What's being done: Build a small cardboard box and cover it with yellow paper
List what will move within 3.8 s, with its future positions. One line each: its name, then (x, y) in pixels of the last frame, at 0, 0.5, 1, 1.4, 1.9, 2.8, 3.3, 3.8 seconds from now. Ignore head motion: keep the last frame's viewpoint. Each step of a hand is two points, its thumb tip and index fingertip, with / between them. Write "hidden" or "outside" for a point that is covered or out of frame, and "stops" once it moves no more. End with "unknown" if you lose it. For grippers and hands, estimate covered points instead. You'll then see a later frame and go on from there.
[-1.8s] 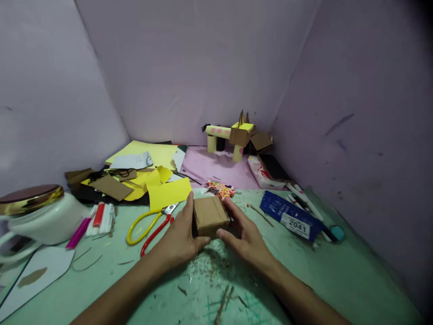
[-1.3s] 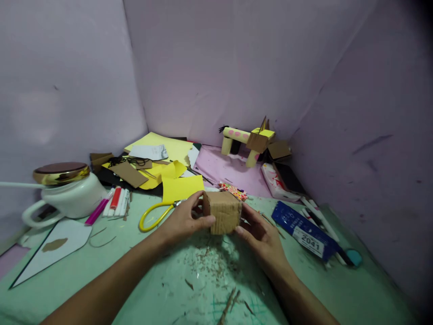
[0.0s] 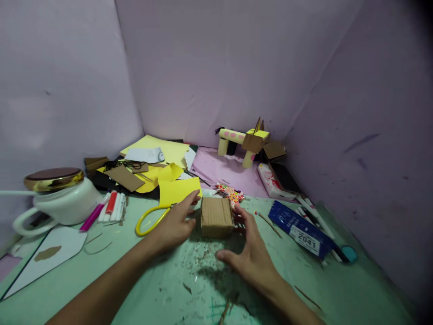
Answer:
small cardboard box: (216, 218) (213, 219) (217, 211) (220, 223) (214, 226) (219, 224) (214, 229) (211, 231)
left hand: (199, 221)/(201, 192) (197, 216)/(198, 214) (198, 216)/(202, 211) (197, 232)/(198, 236) (201, 207)/(199, 198) (211, 242)/(211, 201) (206, 247)/(211, 204) (206, 247)/(203, 201)
right hand: (215, 246)/(233, 207) (227, 241)/(217, 200) (234, 207)/(229, 188) (235, 213)/(227, 201) (203, 250)/(203, 202) (222, 238)/(218, 198) (212, 262)/(225, 204) (211, 256)/(223, 205)

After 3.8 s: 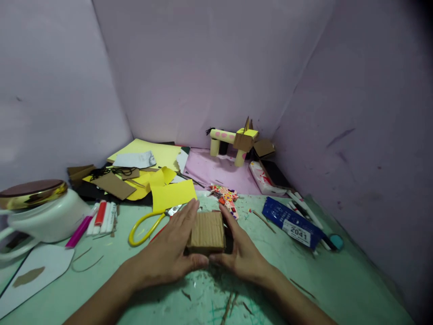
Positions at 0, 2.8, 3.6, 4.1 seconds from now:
small cardboard box: (207, 233) (200, 221) hidden hidden
notched yellow paper sheet: (173, 195) (163, 179) (199, 225) (199, 229)
left hand: (203, 250)/(197, 203) (142, 187)/(143, 184) (182, 217)/(176, 216) (178, 220)/(176, 221)

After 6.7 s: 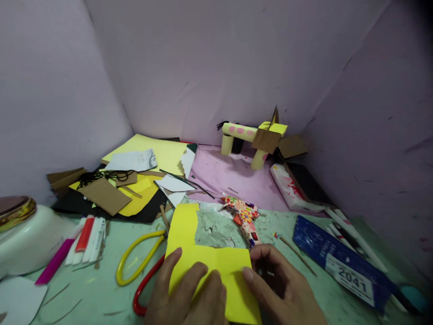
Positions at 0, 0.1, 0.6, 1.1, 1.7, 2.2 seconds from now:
small cardboard box: hidden hidden hidden (213, 313) outside hidden
notched yellow paper sheet: (211, 269) (211, 269) (210, 271) (208, 269) (213, 290) hidden
left hand: (222, 295)/(222, 296) (223, 300)/(223, 297) (221, 319)/(228, 298) outside/(196, 290) outside/(230, 315) outside/(205, 269)
right hand: (243, 266)/(247, 267) (239, 262)/(238, 243) (218, 258)/(222, 248) (217, 261)/(223, 248) (224, 283)/(229, 258) unknown

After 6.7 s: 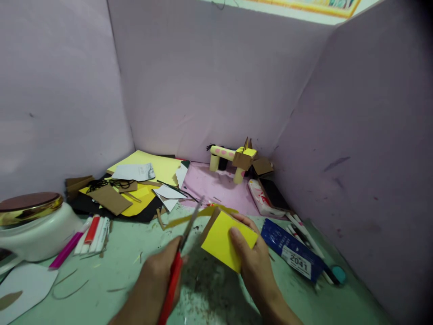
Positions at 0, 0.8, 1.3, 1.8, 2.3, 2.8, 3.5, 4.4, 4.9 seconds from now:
small cardboard box: (214, 226) (229, 232) (205, 265) (191, 267) (200, 270) (196, 241) (186, 234) (190, 235) (197, 240)
notched yellow paper sheet: (196, 215) (196, 215) (191, 241) (140, 181) (124, 205) stops
small yellow paper square: (229, 240) (247, 233) (215, 254) (199, 253) (206, 250) (248, 221) hidden (232, 199) (232, 199)
red and yellow scissors: hidden (151, 228) (137, 232) stops
floral patterned glue gun: hidden (222, 215) (222, 215) (222, 215) (222, 215) (222, 215) (222, 215) (228, 212) (231, 209)
right hand: (232, 226)/(232, 217) (248, 217)/(234, 217) (226, 237)/(215, 232) (206, 245)/(204, 239) (212, 238)/(209, 224) (251, 212)/(244, 215) unknown

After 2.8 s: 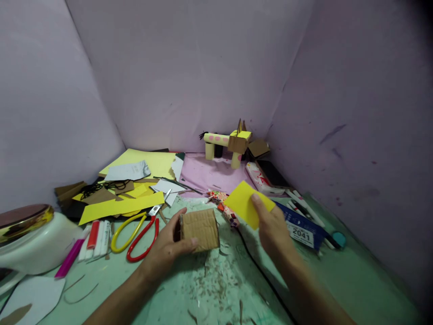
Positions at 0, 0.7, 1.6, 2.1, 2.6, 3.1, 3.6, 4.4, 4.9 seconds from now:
small cardboard box: (200, 230) (188, 226) (192, 226) (200, 229) (190, 230) (182, 222) (182, 219) (185, 221) (186, 223)
small yellow paper square: (248, 204) hidden (231, 185) stops
floral patterned glue gun: (223, 202) (223, 202) (228, 198) (231, 195) (226, 198) (231, 213) (230, 218) (222, 238) (222, 241)
left hand: (198, 239)/(187, 210) (187, 228)/(184, 212) (188, 224)/(181, 209) (182, 218)/(187, 210) (177, 215)/(192, 212) (172, 213)/(185, 208) (170, 209)/(182, 205) (173, 210)/(185, 206) (174, 211)/(183, 204)

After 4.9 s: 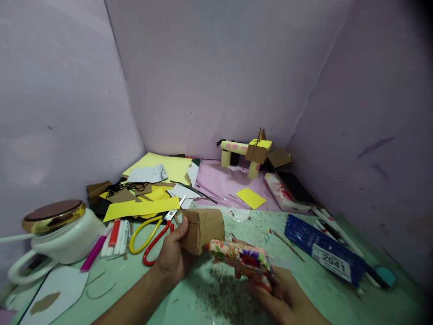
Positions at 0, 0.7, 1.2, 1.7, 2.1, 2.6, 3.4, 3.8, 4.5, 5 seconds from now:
small cardboard box: (202, 231) (205, 235) (207, 238) (208, 239) (207, 236) (206, 233) (207, 240) (206, 240) (201, 238) (201, 239)
floral patterned glue gun: (241, 257) (248, 253) (253, 249) (252, 252) (247, 256) (242, 262) (254, 247) (254, 244) (260, 236) (259, 235)
left hand: (190, 217)/(200, 211) (196, 222)/(202, 215) (200, 223)/(205, 221) (201, 225)/(205, 223) (197, 221)/(204, 217) (193, 219)/(203, 216) (197, 224)/(205, 221) (197, 223)/(207, 220) (188, 221)/(198, 216) (187, 222)/(196, 214)
right hand: (243, 282)/(234, 257) (244, 278)/(245, 280) (248, 270)/(250, 279) (246, 276)/(251, 286) (243, 281)/(241, 277) (244, 288)/(250, 298) (249, 266)/(248, 266) (249, 265)/(251, 267) (255, 255)/(261, 260) (255, 255)/(263, 262)

